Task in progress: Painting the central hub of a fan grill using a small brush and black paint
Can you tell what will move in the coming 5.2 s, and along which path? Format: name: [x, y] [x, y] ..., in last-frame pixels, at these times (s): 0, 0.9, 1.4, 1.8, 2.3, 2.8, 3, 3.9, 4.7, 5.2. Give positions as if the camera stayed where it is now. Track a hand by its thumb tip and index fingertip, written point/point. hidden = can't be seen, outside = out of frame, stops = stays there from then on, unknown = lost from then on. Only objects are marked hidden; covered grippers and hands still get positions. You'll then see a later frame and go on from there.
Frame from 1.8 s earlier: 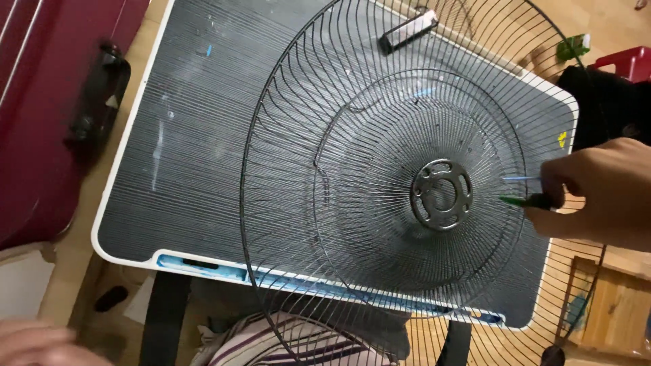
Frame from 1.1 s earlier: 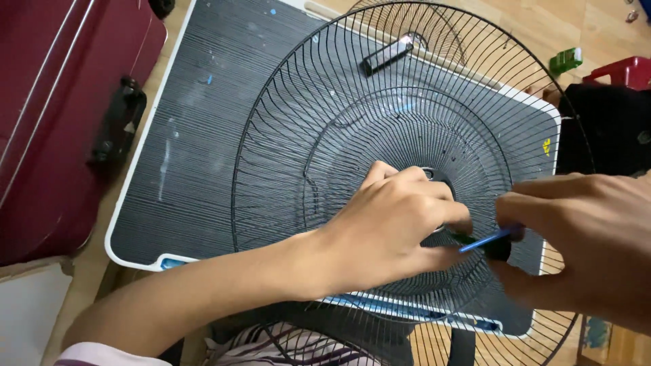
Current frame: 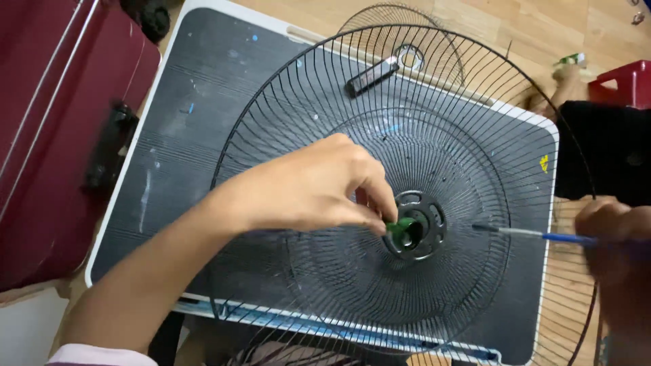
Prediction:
blue-handled paintbrush: [570, 239] [476, 232] [474, 233] [471, 240] [480, 242] [508, 194] [512, 196] [510, 255] [509, 254] [502, 262]
small green cup of black paint: [403, 230] [377, 212] [377, 213] [378, 207] [378, 203] [366, 167] [355, 155] stops
left hand: [387, 234]/[396, 227] [361, 214]/[360, 211] [361, 219]/[351, 210] [362, 214]/[354, 208] [362, 207]/[358, 205] [351, 176]/[360, 174] [341, 166]/[352, 163] [346, 170]/[354, 165] [345, 168]/[355, 163] [343, 166]/[351, 162]
right hand: [621, 237]/[604, 271] [485, 243]/[476, 230] [481, 247]/[476, 230] [476, 247]/[466, 230] [493, 251]/[479, 244] [523, 183]/[505, 193] [517, 189]/[497, 195] [520, 253]/[502, 254] [514, 250]/[496, 249] [510, 254]/[490, 257]

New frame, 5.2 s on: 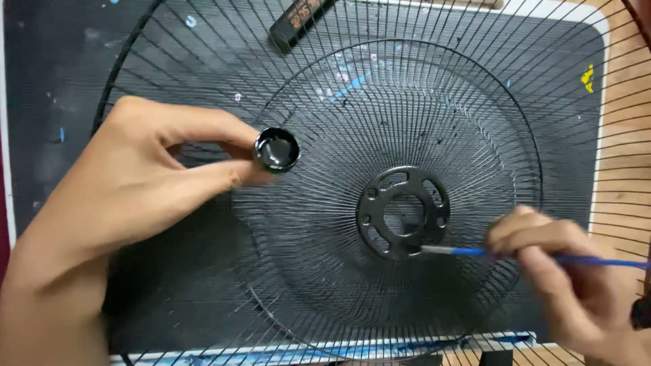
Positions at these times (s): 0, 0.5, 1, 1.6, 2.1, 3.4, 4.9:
blue-handled paintbrush: [529, 256] [548, 229] [548, 228] [559, 237] [550, 246] [499, 296] [529, 269]
right hand: [539, 245]/[510, 247] [565, 222]/[534, 222] [569, 215]/[541, 217] [578, 239]/[546, 238] [583, 235]/[552, 236] [497, 291]/[475, 283] [553, 271]/[528, 266]

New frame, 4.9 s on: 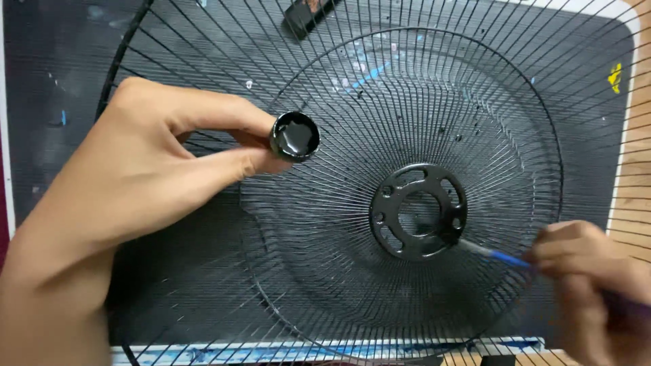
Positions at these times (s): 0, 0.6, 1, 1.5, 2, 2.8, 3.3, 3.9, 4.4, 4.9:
blue-handled paintbrush: [549, 273] [549, 280] [541, 283] [557, 256] [559, 246] [573, 229] [570, 230] [563, 247] [547, 255] [543, 255]
right hand: [576, 277]/[547, 270] [550, 282]/[528, 280] [556, 293]/[524, 283] [579, 267]/[547, 257] [581, 244]/[552, 237] [595, 228]/[561, 225] [599, 230]/[564, 225] [600, 237]/[569, 236] [562, 249]/[532, 243] [566, 254]/[533, 246]

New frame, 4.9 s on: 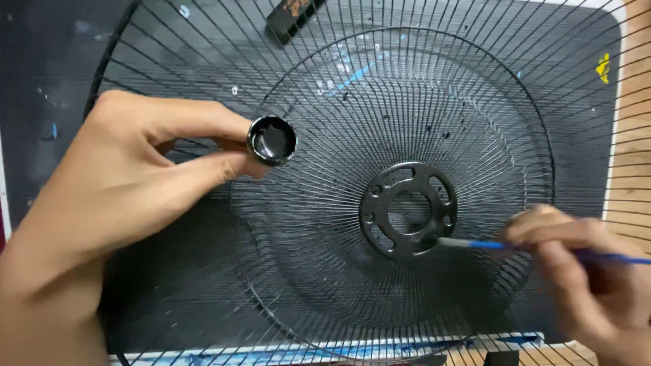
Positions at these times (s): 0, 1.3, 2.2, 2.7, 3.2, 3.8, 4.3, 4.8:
blue-handled paintbrush: [534, 250] [501, 294] [514, 278] [537, 249] [518, 270] [509, 274] [493, 283] [478, 270]
right hand: [556, 248]/[525, 241] [503, 287]/[482, 285] [532, 278]/[505, 276] [565, 254]/[535, 246] [529, 284]/[500, 271] [530, 274]/[500, 266] [487, 276]/[465, 261] [480, 281]/[451, 255]

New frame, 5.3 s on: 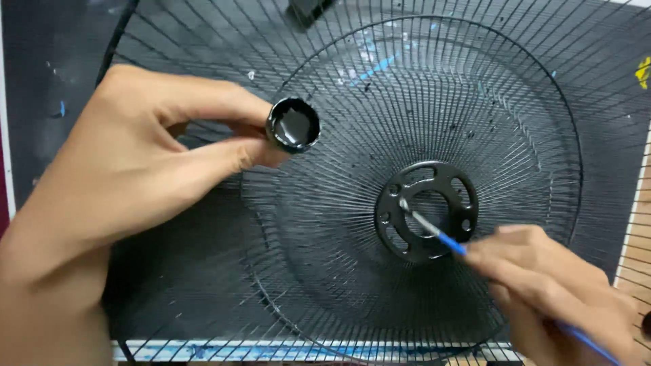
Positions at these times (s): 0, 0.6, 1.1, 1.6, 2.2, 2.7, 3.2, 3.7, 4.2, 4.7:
blue-handled paintbrush: [503, 282] [522, 297] [521, 317] [522, 322] [530, 311] [557, 287] [583, 246] [576, 247] [577, 246] [556, 284]
small green cup of black paint: [293, 125] [294, 127] [292, 126] [294, 124] [287, 127] [285, 129] [286, 126] [287, 124] [288, 126] [298, 149]
left hand: [274, 153]/[290, 141] [269, 151]/[290, 139] [273, 149]/[286, 138] [267, 145]/[289, 136] [270, 151]/[285, 140] [275, 149]/[283, 146] [275, 150]/[284, 141] [274, 150]/[283, 141] [268, 149]/[283, 145] [274, 167]/[294, 155]
right hand: [500, 288]/[476, 266] [520, 306]/[488, 284] [524, 337]/[490, 308] [510, 349]/[483, 312] [536, 328]/[504, 311] [578, 299]/[542, 292] [638, 274]/[581, 264] [617, 253]/[576, 237] [611, 253]/[574, 240] [579, 300]/[577, 294]

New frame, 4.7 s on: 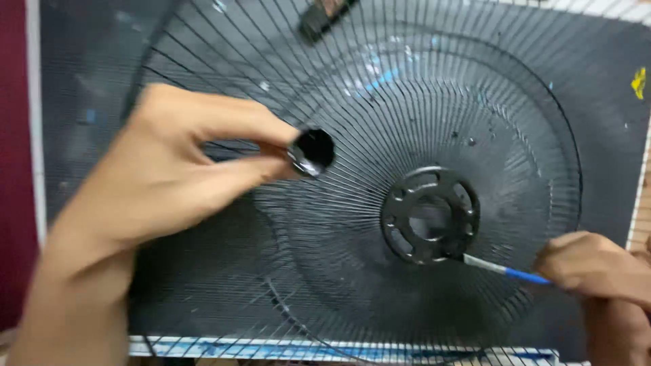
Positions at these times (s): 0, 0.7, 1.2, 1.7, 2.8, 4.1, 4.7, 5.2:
blue-handled paintbrush: [559, 285] [483, 249] [524, 320] [512, 322] [496, 323] [486, 321] [502, 323] [501, 320]
small green cup of black paint: [311, 151] [321, 195] [319, 165] [320, 162] [316, 155] stops
left hand: [289, 167]/[307, 157] [303, 206]/[320, 194] [298, 179]/[309, 169] [301, 176]/[312, 166] [297, 169]/[309, 163] [298, 170]/[309, 160] [289, 165]/[301, 160] [292, 164]/[305, 158]
right hand: [583, 299]/[581, 295] [524, 297]/[481, 238] [534, 326]/[504, 305] [527, 333]/[492, 312] [485, 337]/[477, 308] [462, 330]/[461, 306] [505, 332]/[487, 322] [507, 347]/[493, 322]

